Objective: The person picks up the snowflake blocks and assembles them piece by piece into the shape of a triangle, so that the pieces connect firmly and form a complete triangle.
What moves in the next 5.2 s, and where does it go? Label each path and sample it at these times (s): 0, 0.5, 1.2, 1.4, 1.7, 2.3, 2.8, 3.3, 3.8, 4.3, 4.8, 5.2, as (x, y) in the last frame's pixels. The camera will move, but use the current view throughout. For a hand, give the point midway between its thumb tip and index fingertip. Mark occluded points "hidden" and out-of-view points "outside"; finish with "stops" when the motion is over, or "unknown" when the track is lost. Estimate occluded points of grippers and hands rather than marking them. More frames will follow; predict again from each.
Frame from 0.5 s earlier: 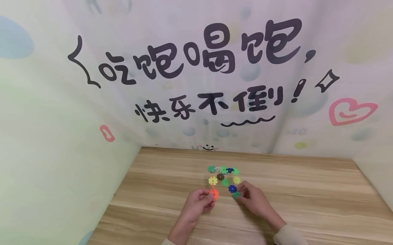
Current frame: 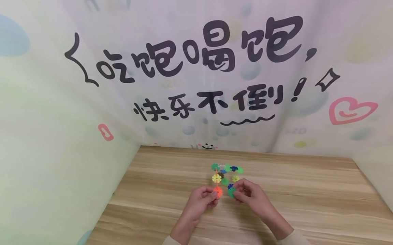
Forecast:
dark green snowflake block: (232, 193) (228, 193) (228, 194) (228, 195) (227, 196) (223, 189) stops
right hand: (233, 190) (229, 192) (229, 194) (229, 195) (229, 196) (235, 187) (237, 195) (238, 199) (234, 193) (232, 187) stops

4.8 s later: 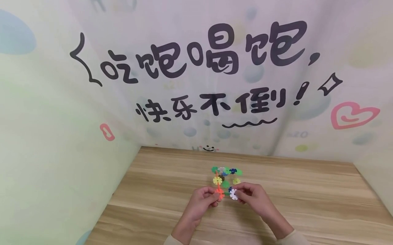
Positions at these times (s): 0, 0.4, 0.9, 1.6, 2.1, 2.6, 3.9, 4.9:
dark green snowflake block: (227, 194) (226, 194) (225, 195) (221, 190) stops
white snowflake block: (234, 194) (233, 194) (232, 195) (228, 189) stops
yellow snowflake block: (237, 181) (237, 181) (237, 181) (237, 181) (237, 181) (236, 181) (243, 189) (236, 189)
right hand: (233, 191) (232, 191) (230, 192) (240, 179) (241, 177) (237, 178) (242, 189) (236, 188)

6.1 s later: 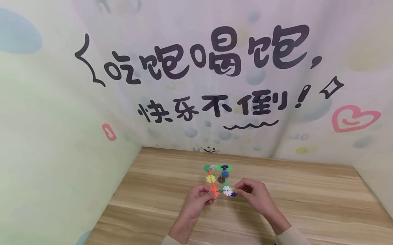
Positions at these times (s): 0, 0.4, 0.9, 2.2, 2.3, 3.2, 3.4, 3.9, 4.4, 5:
dark blue snowflake block: (234, 194) (234, 194) (234, 194) (233, 195) (233, 196) (238, 189) (239, 186) (240, 184) (240, 186) (240, 190)
right hand: (234, 190) (235, 190) (234, 184) (232, 193) (232, 193) (239, 186) (240, 184) (241, 180) (238, 181) (238, 185)

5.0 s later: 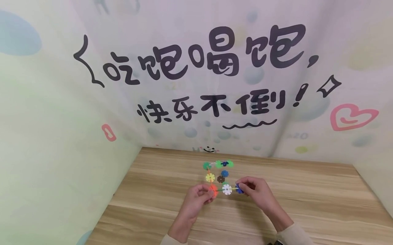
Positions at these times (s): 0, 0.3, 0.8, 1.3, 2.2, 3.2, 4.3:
multicolored snowflake block assembly: (211, 178) (215, 179) (215, 178) (219, 185) (231, 215) (228, 223) (228, 225)
dark green snowflake block: (220, 190) (225, 192) (228, 188) (234, 192) (247, 210) (243, 221) (243, 221)
white snowflake block: (227, 189) (232, 191) (234, 184) (239, 187) (248, 202) (244, 213) (244, 214)
yellow snowflake block: (234, 189) (239, 191) (240, 182) (245, 184) (250, 195) (246, 205) (245, 207)
dark blue snowflake block: (239, 189) (245, 191) (246, 179) (249, 180) (251, 188) (248, 199) (246, 201)
left hand: (213, 192) (218, 195) (222, 192) (229, 198) (215, 195) (214, 204) (214, 204)
right hand: (237, 184) (242, 185) (249, 184) (239, 190) (249, 204) (250, 183) (225, 186)

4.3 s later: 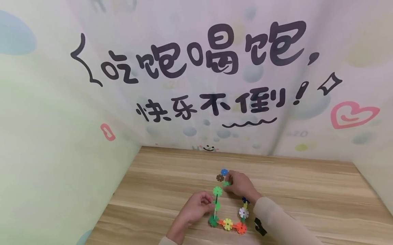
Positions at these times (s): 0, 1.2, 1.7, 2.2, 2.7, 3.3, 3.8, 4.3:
dark green snowflake block: (243, 220) (242, 221) (242, 222) (243, 225) (243, 225) (242, 228) (240, 229) (240, 231)
white snowflake block: (244, 213) (243, 213) (244, 214) (245, 217) (245, 217) (245, 221) (243, 222) (242, 223)
yellow snowflake block: (245, 206) (245, 206) (245, 208) (247, 210) (247, 210) (247, 214) (246, 215) (246, 217)
dark blue snowflake block: (246, 200) (246, 199) (247, 201) (248, 204) (248, 203) (249, 207) (248, 209) (248, 211)
light green snowflake block: (226, 184) (222, 183) (221, 185) (220, 186) stops
right hand: (225, 185) (222, 179) (222, 182) (220, 181) (220, 183) (218, 184) stops

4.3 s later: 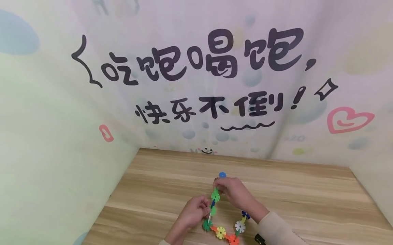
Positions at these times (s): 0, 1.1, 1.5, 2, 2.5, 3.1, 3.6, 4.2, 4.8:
multicolored snowflake block assembly: (220, 232) (219, 232) (220, 233) (218, 230) (216, 232) (216, 242) (213, 243) (209, 242) (212, 240)
dark green snowflake block: (237, 233) (236, 234) (236, 235) (234, 233) (233, 236) (234, 242) (231, 244) (227, 244) hidden
white snowflake block: (239, 226) (240, 227) (239, 227) (238, 225) (236, 229) (236, 235) (233, 237) stops
yellow snowflake block: (243, 220) (243, 221) (243, 221) (241, 219) (241, 222) (239, 227) (237, 230) stops
dark blue snowflake block: (246, 214) (246, 214) (246, 216) (244, 213) (244, 216) (241, 221) (240, 223) (236, 225) (239, 226)
light green snowflake block: (216, 190) (219, 189) (218, 190) (218, 189) (220, 191) (216, 197) (215, 199) (213, 198) (212, 197)
right hand: (215, 188) (218, 187) (217, 188) (218, 185) (221, 188) (216, 194) (214, 197) (211, 196) (224, 169)

